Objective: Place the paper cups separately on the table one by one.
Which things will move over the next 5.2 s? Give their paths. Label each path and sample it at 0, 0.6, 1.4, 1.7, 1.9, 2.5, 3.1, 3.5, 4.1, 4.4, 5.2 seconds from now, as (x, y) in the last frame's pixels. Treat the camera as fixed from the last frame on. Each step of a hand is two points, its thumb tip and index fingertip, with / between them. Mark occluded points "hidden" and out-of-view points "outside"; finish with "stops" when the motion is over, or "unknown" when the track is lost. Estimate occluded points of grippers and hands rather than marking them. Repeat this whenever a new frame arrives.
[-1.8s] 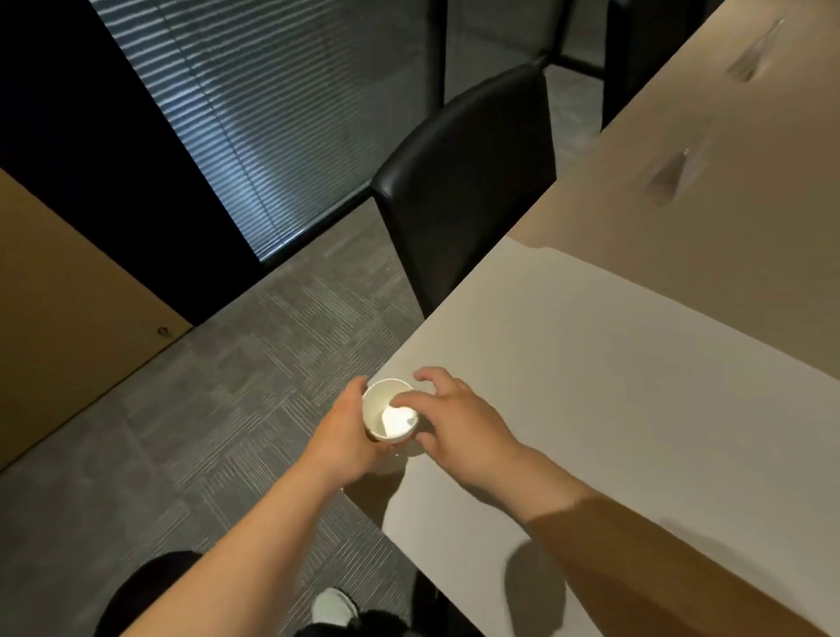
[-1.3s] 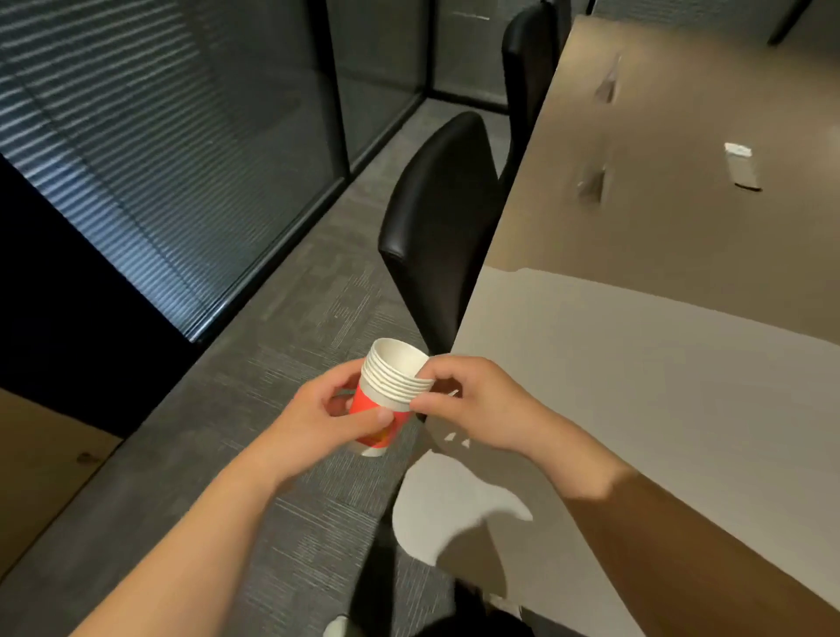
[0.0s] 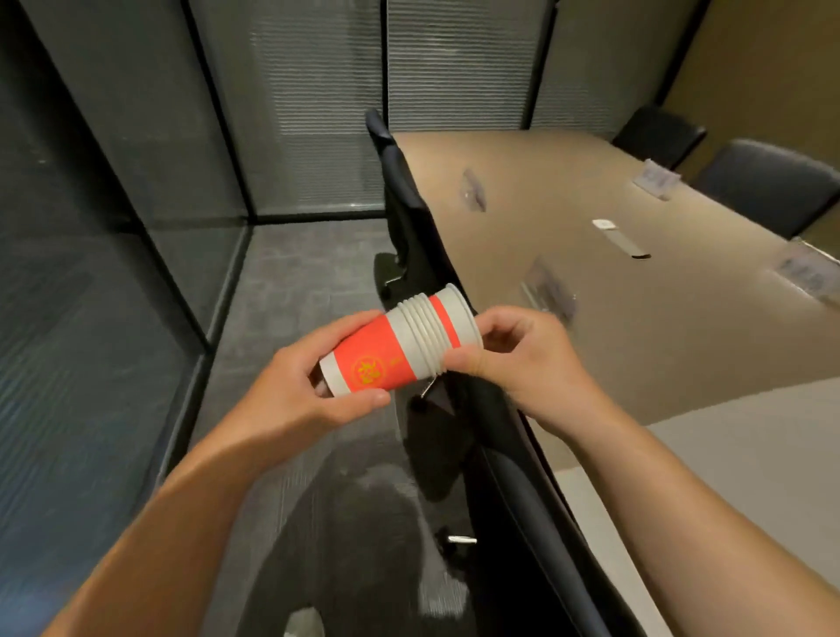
red and white paper cup stack, down to one cup: (383, 352) (460, 212) (538, 241) (539, 242) (521, 213) (448, 136) (452, 150) (460, 162) (434, 126) (406, 100) (422, 107)
red and white paper cup: (454, 319) (508, 216) (595, 353) (598, 350) (598, 350) (598, 350) hidden hidden hidden hidden hidden
red and white paper cup: hidden hidden hidden hidden hidden (472, 138) (504, 197) (506, 229) (505, 230) (505, 230) hidden
red and white paper cup: hidden hidden hidden hidden hidden hidden hidden hidden hidden (419, 94) (452, 135)
left hand: (387, 402)/(383, 319) (449, 241)/(459, 202) (519, 251)/(540, 230) (522, 252)/(542, 232) (510, 232)/(527, 208) (436, 149)/(446, 128) (440, 157)/(452, 143) (448, 168)/(461, 155) (424, 138)/(434, 124) (397, 109)/(406, 97) (412, 112)/(420, 102)
right hand: (445, 358)/(456, 343) (494, 217)/(492, 213) (585, 339)/(587, 342) (585, 285)/(593, 285) (539, 217)/(537, 212) (459, 142)/(465, 144) (498, 197)/(496, 201) (490, 230)/(497, 233) (442, 131)/(437, 122) (414, 105)/(413, 100) (448, 136)/(449, 142)

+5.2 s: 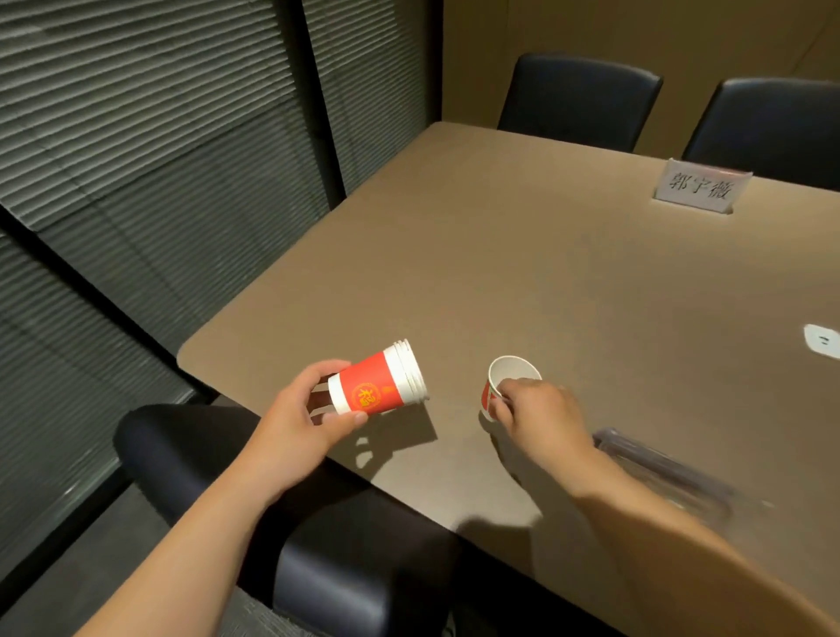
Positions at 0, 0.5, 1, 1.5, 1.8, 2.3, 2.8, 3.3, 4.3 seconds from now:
red and white paper cup stack, down to one cup: (377, 382) (367, 378) (103, 331) outside outside (173, 116) (288, 70) (394, 16) outside
red and white paper cup: (508, 385) (499, 418) stops
left hand: (362, 420)/(357, 370) (350, 413)/(346, 364) (73, 383)/(74, 319) outside outside (163, 112)/(172, 111) (279, 62)/(289, 65) (383, 28)/(394, 8) outside
right hand: (498, 395)/(505, 403) (446, 357)/(445, 343) (144, 343)/(129, 335) outside (12, 212)/outside (176, 116)/(173, 111) (294, 71)/(295, 72) (399, 17)/(399, 12) outside

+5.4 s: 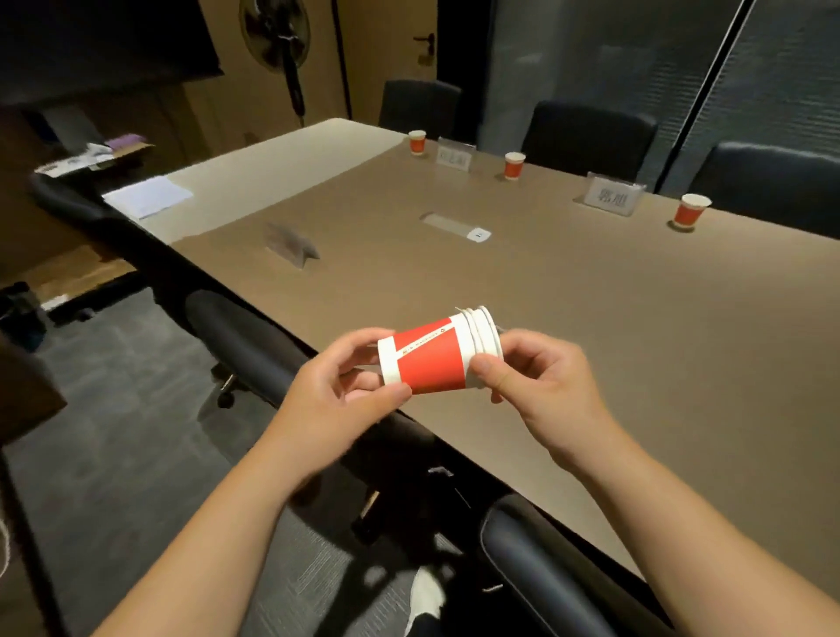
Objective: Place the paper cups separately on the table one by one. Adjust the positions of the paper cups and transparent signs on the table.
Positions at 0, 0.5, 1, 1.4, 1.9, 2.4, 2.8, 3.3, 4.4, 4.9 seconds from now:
red and white paper cup stack, down to one cup: (436, 353) (489, 268) (493, 292) (484, 293) (361, 245) (260, 213) (297, 224) (297, 221) (224, 172) (255, 214)
red and white paper cup: hidden (530, 267) (593, 338) (574, 373) stops
red and white paper cup: hidden hidden hidden hidden hidden (293, 210) (374, 254) (383, 291) stops
left hand: (406, 390)/(397, 333) (465, 288)/(468, 254) (470, 299)/(475, 275) (461, 298)/(466, 277) (340, 258)/(344, 231) (238, 223)/(249, 202) (272, 226)/(283, 210) (271, 219)/(287, 209) (221, 179)/(229, 162) (246, 216)/(257, 200)
right hand: (468, 358)/(470, 360) (514, 271)/(520, 271) (579, 340)/(578, 345) (557, 344)/(571, 336) (373, 244)/(362, 234) (267, 211)/(267, 208) (357, 251)/(359, 255) (351, 256)/(360, 253) (206, 165)/(218, 166) (276, 210)/(290, 206)

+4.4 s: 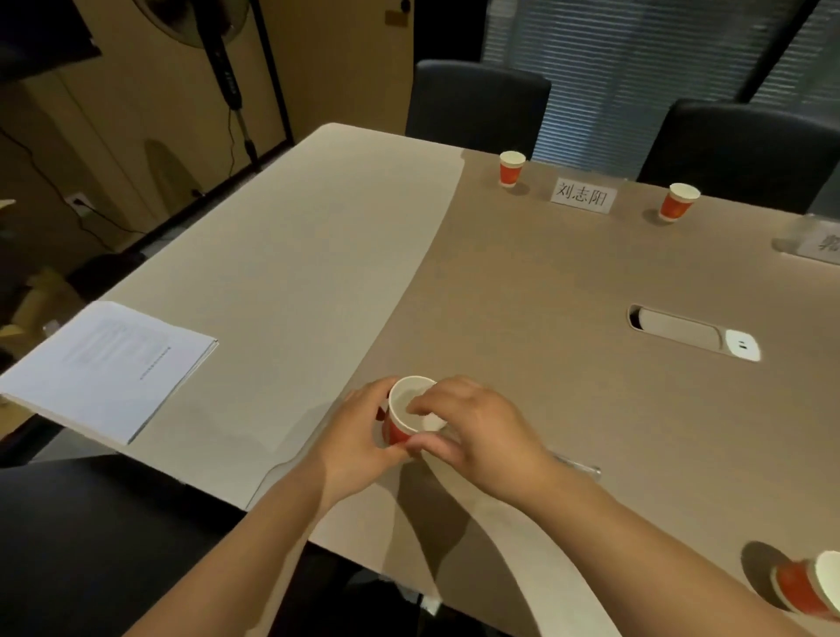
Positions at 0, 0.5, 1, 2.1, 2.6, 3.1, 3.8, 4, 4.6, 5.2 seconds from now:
red and white paper cup stack, down to one cup: (411, 410) (396, 411) (399, 406) (397, 406) (386, 402) (386, 402) (386, 402) (386, 402) (386, 402) hidden
red and white paper cup: (811, 584) (811, 584) (811, 584) (811, 584) (811, 584) (811, 584) (811, 584) (811, 584) (811, 584) outside
transparent name sign (李嘉硕): (575, 468) (575, 468) (520, 457) (514, 462) (492, 452) stops
left hand: (430, 441)/(419, 383) (398, 431)/(396, 382) (432, 431)/(397, 360) (391, 422)/(408, 372) (496, 434)/(511, 380) (684, 541)/(687, 543) outside outside outside outside
right hand: (411, 437)/(415, 415) (511, 439)/(514, 411) (506, 456)/(506, 424) (514, 455)/(506, 423) (542, 454)/(547, 412) (772, 629)/(774, 632) outside outside outside outside

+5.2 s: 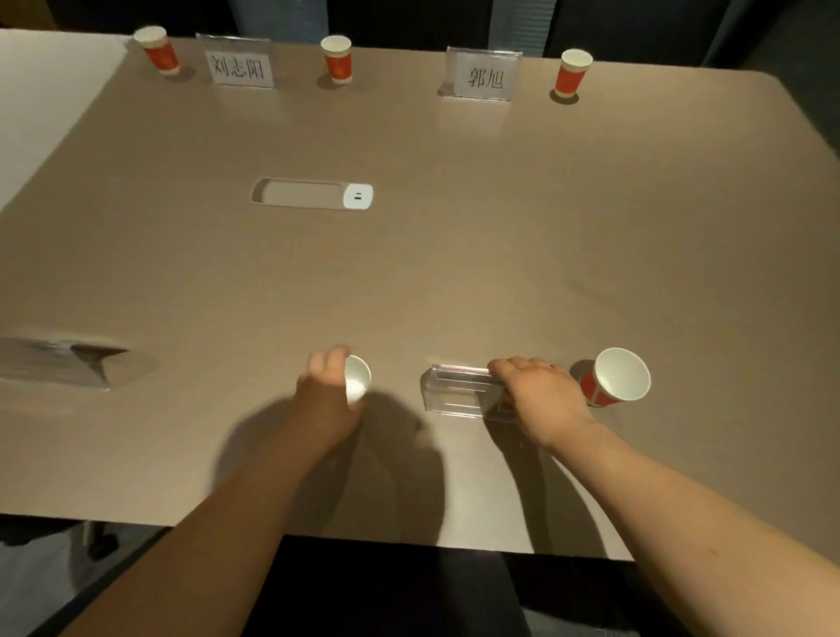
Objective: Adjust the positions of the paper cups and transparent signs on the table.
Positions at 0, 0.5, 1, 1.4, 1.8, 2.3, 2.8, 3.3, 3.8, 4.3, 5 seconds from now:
red and white paper cup: (614, 378) (614, 378) (614, 378) (614, 378) (614, 378) (598, 380) (695, 387) (688, 407) (702, 404) stops
red and white paper cup: (352, 378) (376, 373) (382, 374) (369, 374) stops
transparent name sign (郭宇薇): (480, 393) (496, 397) (498, 396) (498, 391) (498, 391) (490, 393) (491, 390) (495, 389) (503, 388) (513, 388) (513, 388)
left hand: (365, 400)/(346, 357) (385, 397)/(372, 352) (380, 401)/(385, 334) (416, 404)/(413, 335) (557, 450)/(557, 450) (579, 417)/(572, 357) (565, 396)/(568, 371) (558, 393)/(568, 371) (572, 395)/(576, 343) (830, 460)/(786, 464) outside
right hand: (520, 395)/(492, 367) (538, 394)/(510, 370) (539, 397)/(511, 371) (540, 400)/(521, 357) (627, 465)/(620, 462) (622, 400)/(591, 346) (700, 411)/(690, 354) (709, 430)/(680, 381) (687, 443)/(696, 351) outside outside

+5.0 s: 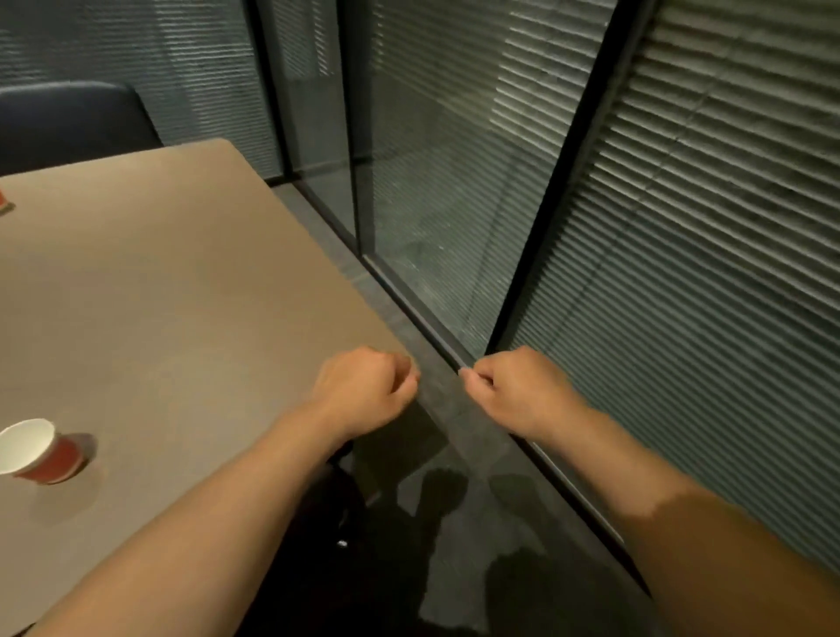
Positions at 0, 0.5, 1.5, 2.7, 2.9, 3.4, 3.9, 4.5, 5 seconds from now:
left hand: (422, 369)/(391, 389) (481, 247)/(466, 263) (297, 130)/(296, 142) (123, 29)/(123, 35) (77, 25)/(81, 32) outside outside outside outside
right hand: (460, 365)/(494, 400) (513, 250)/(540, 269) (324, 131)/(340, 131) (154, 38)/(164, 33) (108, 28)/(118, 21) outside outside outside outside

